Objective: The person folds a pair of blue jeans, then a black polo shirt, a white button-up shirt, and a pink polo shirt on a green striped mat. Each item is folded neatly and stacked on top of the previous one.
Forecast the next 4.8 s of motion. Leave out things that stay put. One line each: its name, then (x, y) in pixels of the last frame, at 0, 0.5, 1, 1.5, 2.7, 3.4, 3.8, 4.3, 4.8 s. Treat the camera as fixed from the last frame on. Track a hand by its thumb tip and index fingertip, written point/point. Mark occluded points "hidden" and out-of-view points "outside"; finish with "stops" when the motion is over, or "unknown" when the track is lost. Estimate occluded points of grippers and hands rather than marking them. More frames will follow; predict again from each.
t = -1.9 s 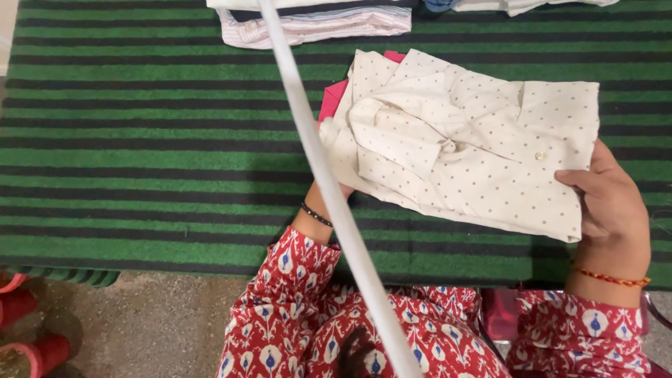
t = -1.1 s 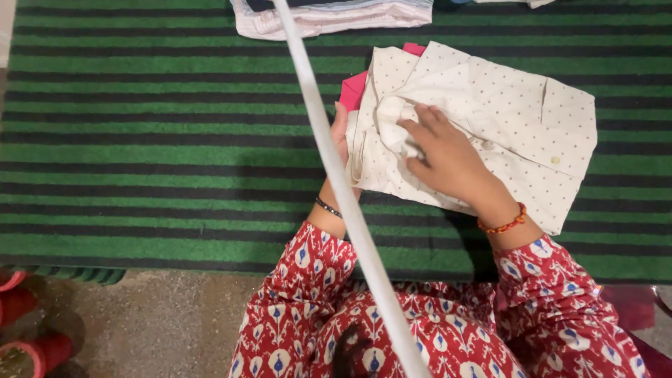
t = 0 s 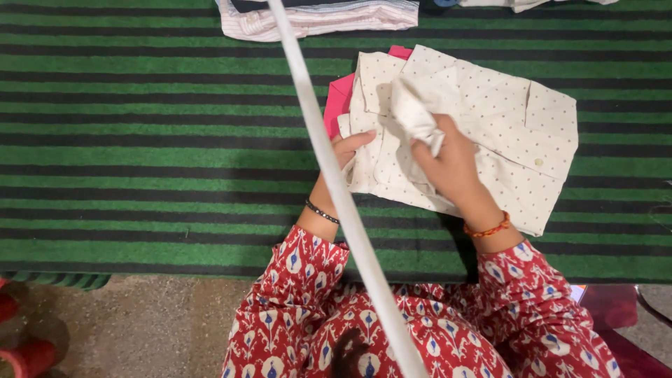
white polka-dot button-up shirt: (464, 136) (462, 146) (476, 138) (484, 143) (463, 143) (465, 145) (472, 143) (480, 142) outside
left hand: (368, 134)/(381, 119) (366, 135)/(371, 110) (448, 163)/(429, 127) (422, 110)/(422, 86) (379, 139)/(375, 127) (391, 132)/(393, 140) (393, 114)/(401, 131) (392, 117)/(401, 105) outside
right hand: (414, 141)/(423, 122) (421, 129)/(428, 116) (500, 130)/(515, 99) (437, 152)/(443, 136) (541, 156)/(560, 142) (549, 155)/(564, 153) (551, 161)/(546, 167) (570, 149)/(563, 127) outside

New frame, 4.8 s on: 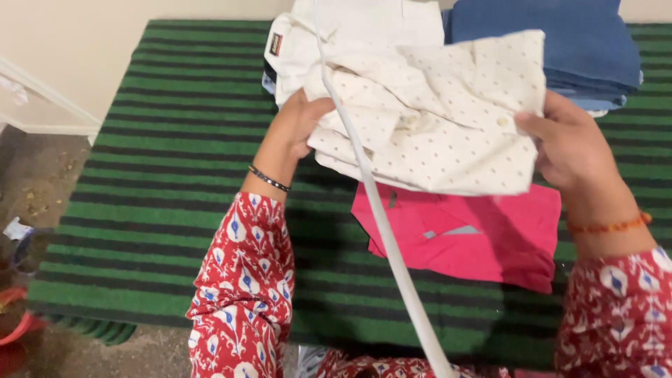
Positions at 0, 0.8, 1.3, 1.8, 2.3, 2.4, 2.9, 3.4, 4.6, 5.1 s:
white polka-dot button-up shirt: (430, 116) (354, 30) (349, 35) (354, 44) (356, 45) (357, 42) (354, 33) (355, 33) (359, 25) hidden
left hand: (336, 103)/(341, 90) (280, 19)/(283, 9) (264, 4)/(275, 10) (277, 5)/(271, 5) outside outside (285, 25)/(283, 7) (282, 35)/(271, 39) (316, 88)/(316, 79) (405, 192)/(404, 183)
right hand: (520, 117)/(507, 97) (433, 20)/(426, 7) (436, 19)/(444, 8) (429, 28)/(429, 10) (387, 39)/(388, 21) (385, 41)/(383, 23) (368, 51)/(364, 26) (340, 56)/(338, 46) (437, 86)/(435, 84) (511, 175)/(509, 172)

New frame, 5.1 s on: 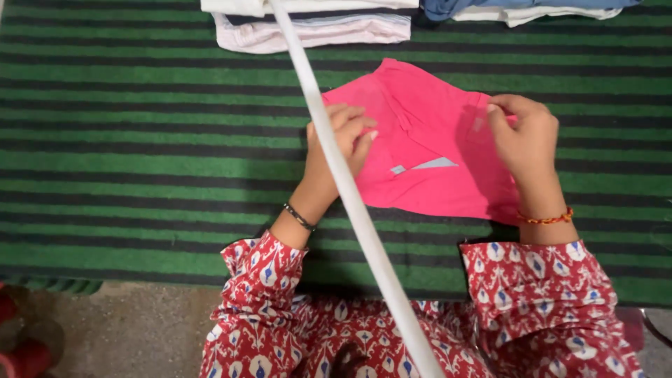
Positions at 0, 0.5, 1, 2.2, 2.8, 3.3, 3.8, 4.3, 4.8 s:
pink polo shirt: (430, 147) (436, 154) (436, 156) (433, 147) (422, 133) (414, 127) (420, 134) (430, 131) (432, 127)
left hand: (373, 135)/(372, 125) (455, 223)/(446, 206) (529, 202)/(519, 197) (375, 92)/(373, 73) (334, 94)/(319, 90) (313, 128)/(284, 124) (307, 102)/(292, 91) (329, 93)/(310, 80) (331, 83)/(328, 74)
right hand: (494, 106)/(492, 103) (522, 146)/(548, 153) (548, 126)/(550, 117) (547, 109)/(553, 97) (508, 129)/(534, 88) (518, 125)/(528, 103) (337, 124)/(349, 104) (386, 56)/(386, 56) (392, 29)/(387, 30)

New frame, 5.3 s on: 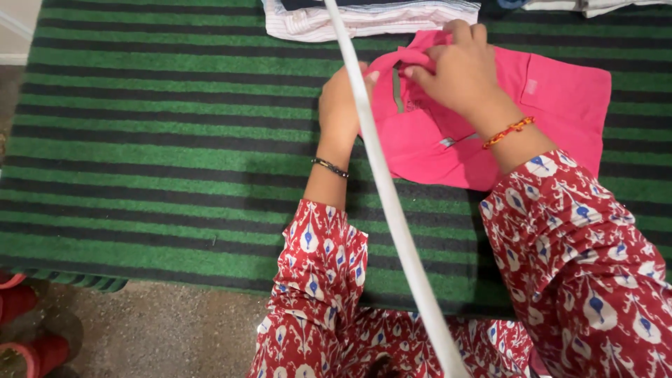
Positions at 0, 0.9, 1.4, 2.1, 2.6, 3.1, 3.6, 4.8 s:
left hand: (375, 77)/(360, 70) (358, 69)/(353, 61) (354, 89)/(347, 75) (353, 65)/(352, 56) (356, 87)/(343, 71) (354, 91)/(358, 76) (352, 85)/(348, 63) (369, 75)/(336, 72)
right hand: (411, 74)/(430, 57) (402, 90)/(405, 65) (396, 145)/(404, 107) (409, 141)/(429, 114) (425, 142)/(419, 136) (404, 173)/(416, 157) (421, 152)/(415, 132) (392, 156)/(403, 131)

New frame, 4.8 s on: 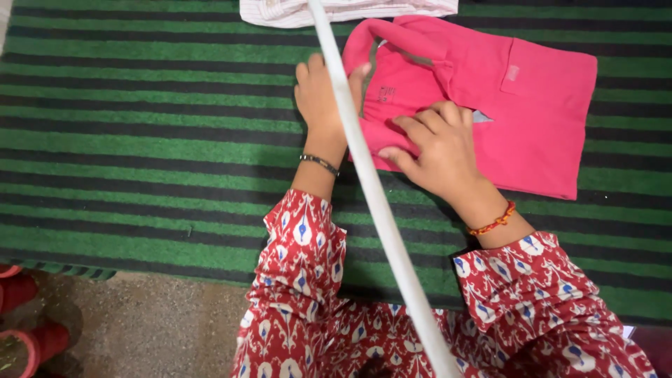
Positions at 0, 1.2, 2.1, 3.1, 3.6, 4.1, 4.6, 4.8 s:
pink polo shirt: (470, 105) (473, 113) (462, 118) (457, 120) (459, 123) (460, 122) (455, 124) (448, 127)
left hand: (365, 67)/(330, 62) (371, 62)/(364, 41) (421, 112)/(407, 116) (424, 114)/(417, 119) (424, 119)/(415, 121) (420, 117)/(419, 109) (416, 110)/(418, 101) (400, 62)/(395, 63)
right hand: (386, 150)/(397, 125) (439, 66)/(448, 49) (456, 105)/(465, 98) (434, 125)/(436, 117) (430, 125)/(433, 117) (431, 122)/(438, 120) (462, 110)/(466, 106) (574, 80)/(575, 76)

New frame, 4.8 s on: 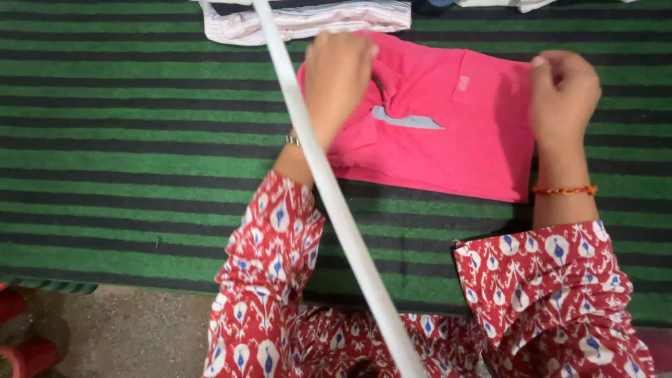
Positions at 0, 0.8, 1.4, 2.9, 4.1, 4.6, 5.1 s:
pink polo shirt: (422, 116) (408, 115) (423, 97) (418, 94) (429, 94) stops
left hand: (372, 53)/(367, 55) (338, 37)/(328, 34) (343, 150)/(349, 137) (328, 138)/(331, 124) (362, 130)/(355, 109) (323, 103)/(306, 89) (320, 107)/(308, 106)
right hand: (538, 66)/(540, 62) (514, 75)/(519, 64) (480, 110)/(494, 110) (488, 156)/(500, 158) (487, 157)/(500, 150) (529, 81)/(550, 84) (513, 96)/(539, 105)

